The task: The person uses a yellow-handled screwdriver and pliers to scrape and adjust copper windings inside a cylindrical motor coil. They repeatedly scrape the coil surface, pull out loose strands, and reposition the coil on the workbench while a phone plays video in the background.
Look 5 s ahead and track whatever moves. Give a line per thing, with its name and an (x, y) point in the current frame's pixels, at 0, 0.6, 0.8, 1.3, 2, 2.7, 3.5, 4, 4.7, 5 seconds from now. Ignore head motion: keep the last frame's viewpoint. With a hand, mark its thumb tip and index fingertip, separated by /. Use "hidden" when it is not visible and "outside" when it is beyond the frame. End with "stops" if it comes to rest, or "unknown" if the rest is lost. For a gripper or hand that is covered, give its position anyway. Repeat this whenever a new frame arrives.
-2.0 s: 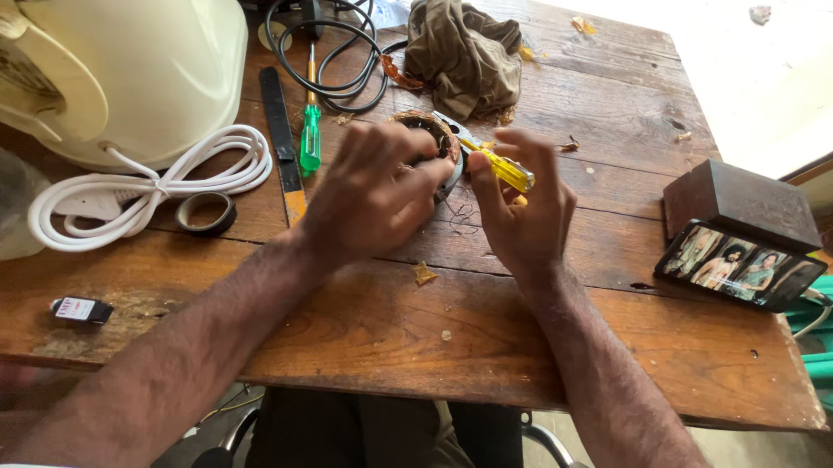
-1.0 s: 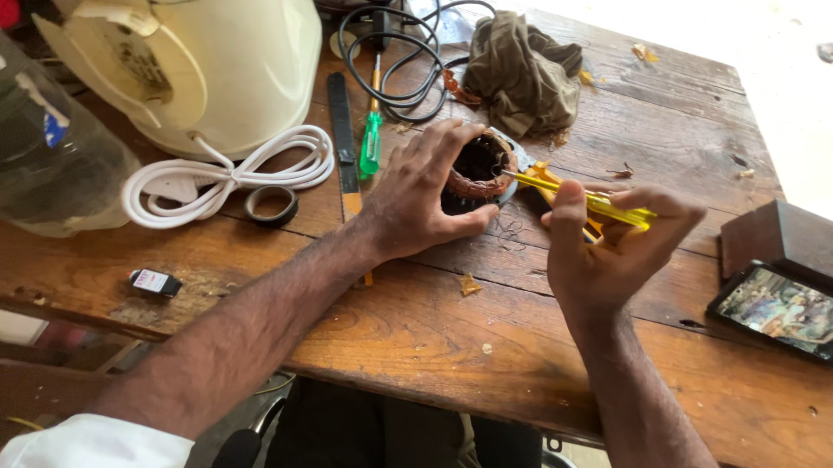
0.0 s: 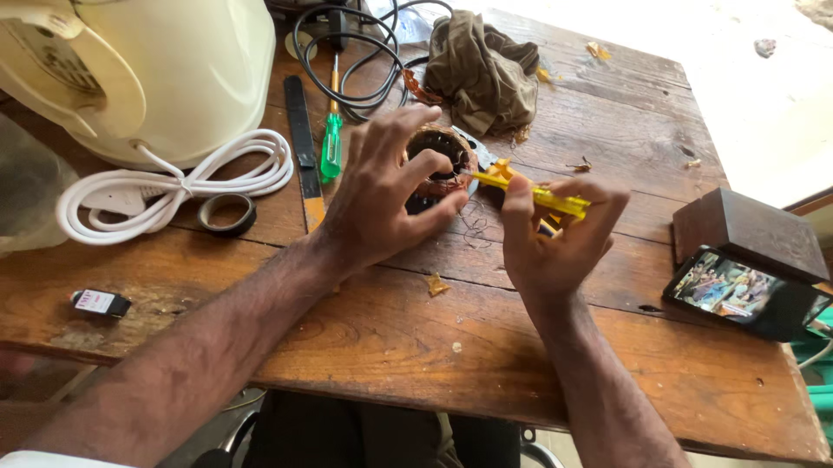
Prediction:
yellow-handled screwdriver: (536, 195) (539, 184) (544, 184) (550, 180) (547, 182) (550, 180) (560, 166) (550, 165) (545, 166) (538, 170)
left hand: (462, 198)/(443, 168) (462, 189)/(451, 179) (470, 196)/(459, 177) (463, 200)/(464, 178) (462, 192)/(458, 181) (459, 199)/(458, 178) (455, 201)/(453, 187) (462, 194)/(459, 190) stops
right hand: (520, 184)/(564, 190) (526, 177)/(569, 183) (533, 176)/(573, 182) (538, 170)/(581, 176) (536, 170)/(576, 177) (536, 170)/(577, 177) (548, 156)/(586, 150) (538, 156)/(577, 146) (534, 158)/(580, 142) (525, 160)/(568, 139)

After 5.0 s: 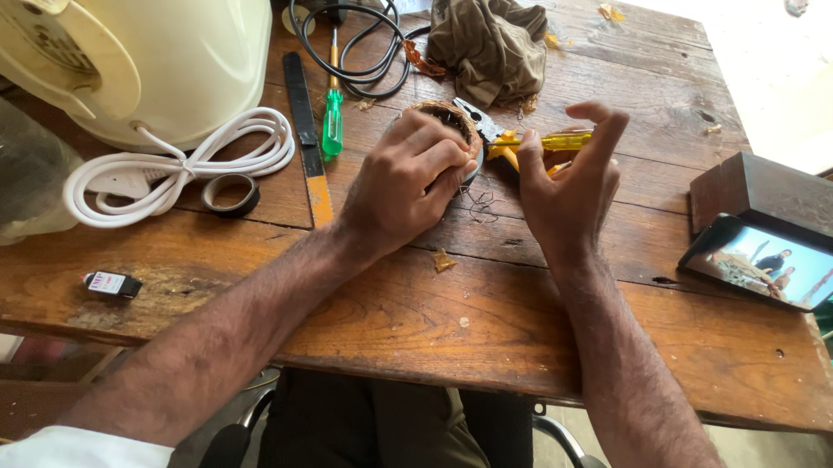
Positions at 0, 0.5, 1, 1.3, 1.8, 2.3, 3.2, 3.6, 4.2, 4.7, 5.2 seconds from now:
yellow-handled screwdriver: (547, 142) (544, 140) (524, 152) (507, 152) (481, 191) stops
left hand: (476, 167)/(464, 166) (468, 157)/(458, 162) (479, 163)/(466, 165) (481, 164)/(471, 163) (464, 148)/(463, 151) (458, 130)/(454, 135) (461, 160)/(452, 162) (453, 148)/(451, 157) (460, 158)/(448, 156) (463, 158)/(450, 158) (450, 149)/(439, 150)
right hand: (533, 133)/(578, 108) (528, 130)/(575, 106) (510, 146)/(531, 149) (502, 154)/(519, 134) (470, 154)/(462, 128) (468, 157)/(461, 140) (467, 166)/(468, 134) (466, 166)/(469, 140) (440, 272)/(460, 256) (584, 113)/(594, 118) (520, 143)/(541, 113)

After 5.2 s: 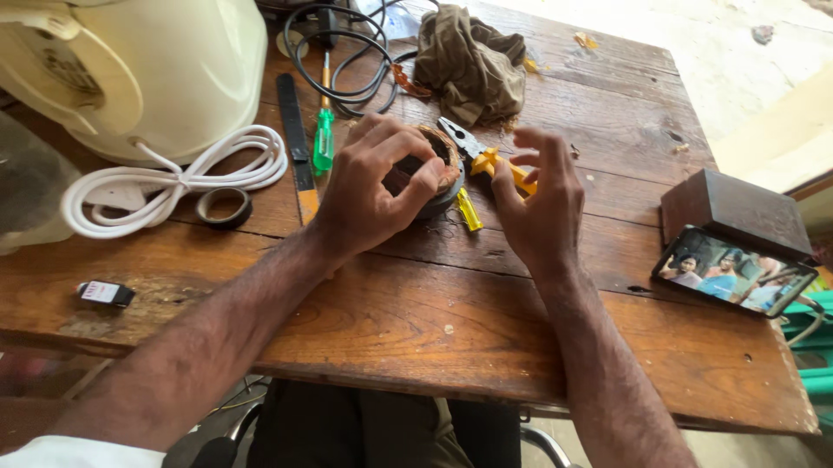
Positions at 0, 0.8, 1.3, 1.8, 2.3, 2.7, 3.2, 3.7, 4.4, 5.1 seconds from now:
left hand: (435, 164)/(425, 165) (407, 139)/(406, 107) (408, 144)/(411, 113) (399, 131)/(411, 119) (431, 160)/(427, 143) (446, 196)/(431, 188) (441, 185)/(427, 185) (441, 175)/(431, 186) (440, 174)/(431, 181) (447, 179)/(431, 168)
right hand: (502, 159)/(520, 132) (409, 185)/(412, 174) (405, 160)/(416, 170) (400, 156)/(413, 164) (445, 144)/(446, 126) (462, 141)/(461, 121) (451, 142)/(445, 120) (451, 144)/(444, 131) (451, 148)/(441, 132) (493, 160)/(494, 150)

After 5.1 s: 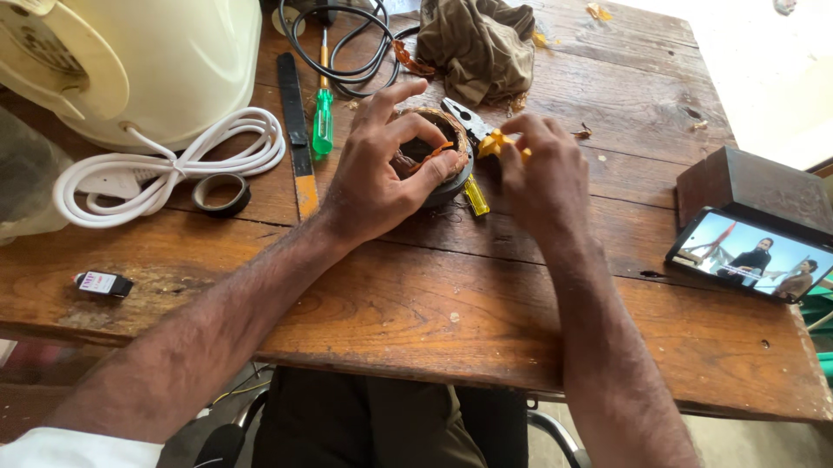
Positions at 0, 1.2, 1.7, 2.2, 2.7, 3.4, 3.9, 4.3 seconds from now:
yellow-handled screwdriver: (472, 190) (507, 138) (521, 142) (509, 135) (506, 130) (478, 155) (482, 154) (483, 148)
cylindrical copper motor coil: (431, 155) (432, 144) (420, 131) (412, 128) stops
left hand: (453, 162)/(436, 151) (476, 184)/(443, 86) (477, 152)/(421, 74) (464, 148)/(407, 75) (462, 150)/(406, 81) (460, 159)/(411, 83) (468, 163)/(399, 52) (461, 165)/(406, 63)
right hand: (500, 142)/(502, 131) (543, 127)/(527, 128) (559, 125)/(539, 123) (543, 124)/(527, 124) (531, 105)/(521, 117) (487, 151)/(488, 160) (481, 149)/(488, 144) (480, 153)/(483, 143)

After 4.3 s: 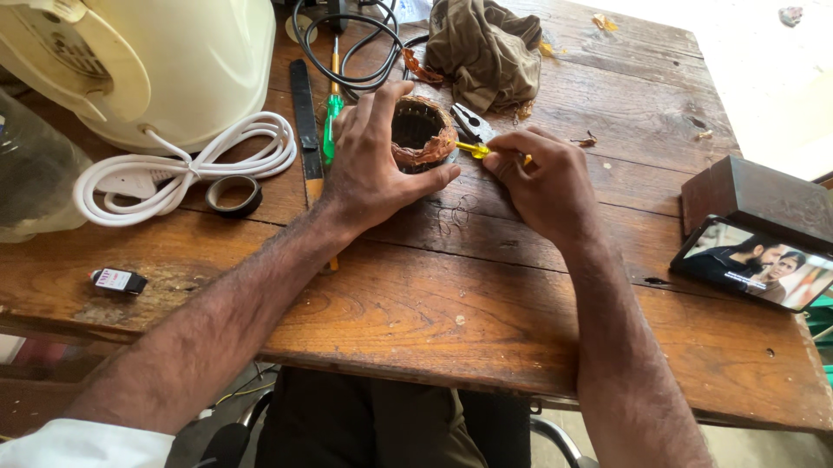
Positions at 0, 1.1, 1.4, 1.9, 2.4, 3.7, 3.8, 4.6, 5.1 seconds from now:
yellow-handled screwdriver: (489, 153) (471, 167) (473, 162) (474, 156) (478, 147) (477, 106) (465, 100) (573, 107) (560, 174)
cylindrical copper motor coil: (420, 133) (415, 134) (413, 136) (419, 145) (428, 153) (432, 156) (435, 159) (444, 168) (446, 169)
left hand: (467, 170)/(415, 70) (462, 168)/(420, 82) (454, 177)/(421, 92) (458, 184)/(434, 102) (459, 205)/(440, 99) (459, 213)/(434, 84) (462, 218)/(438, 91) (459, 183)/(450, 178) (458, 171)/(449, 172)
right hand: (486, 159)/(489, 149) (462, 177)/(474, 169) (460, 173)/(474, 164) (472, 155)/(479, 149) (466, 124)/(473, 120) (477, 111)/(530, 48) (465, 101)/(515, 26) (557, 97)/(562, 79) (545, 161)/(588, 147)

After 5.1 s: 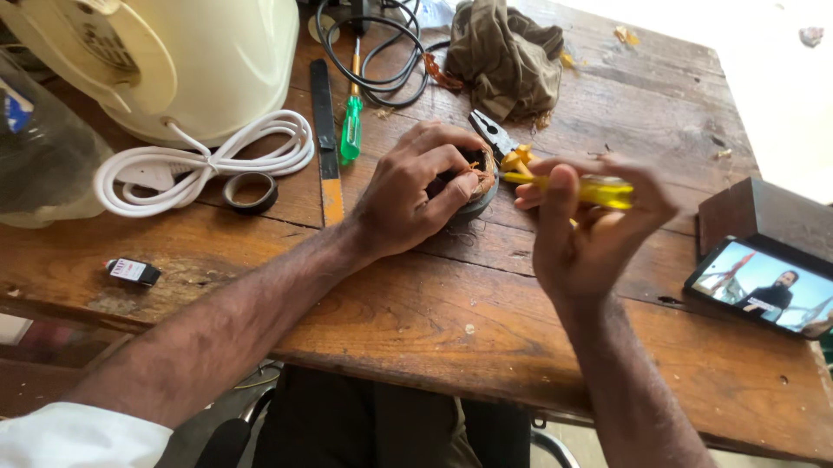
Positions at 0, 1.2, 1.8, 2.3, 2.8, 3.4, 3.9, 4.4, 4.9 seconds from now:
yellow-handled screwdriver: (577, 189) (598, 177) (555, 178) (554, 174) (562, 174) (587, 179) (604, 175) (608, 177) (590, 181)
left hand: (473, 180)/(463, 180) (465, 177)/(451, 182) (463, 173)/(449, 178) (460, 172)/(447, 176) (460, 173)/(448, 176) (459, 175)/(451, 174) (457, 176)/(444, 174) stops
right hand: (563, 175)/(608, 162) (569, 161)/(595, 165) (561, 157)/(592, 161) (556, 151)/(588, 156) (564, 150)/(592, 158) (588, 157)/(621, 170) (608, 151)/(639, 164) (612, 163)/(644, 173) (578, 163)/(607, 174)

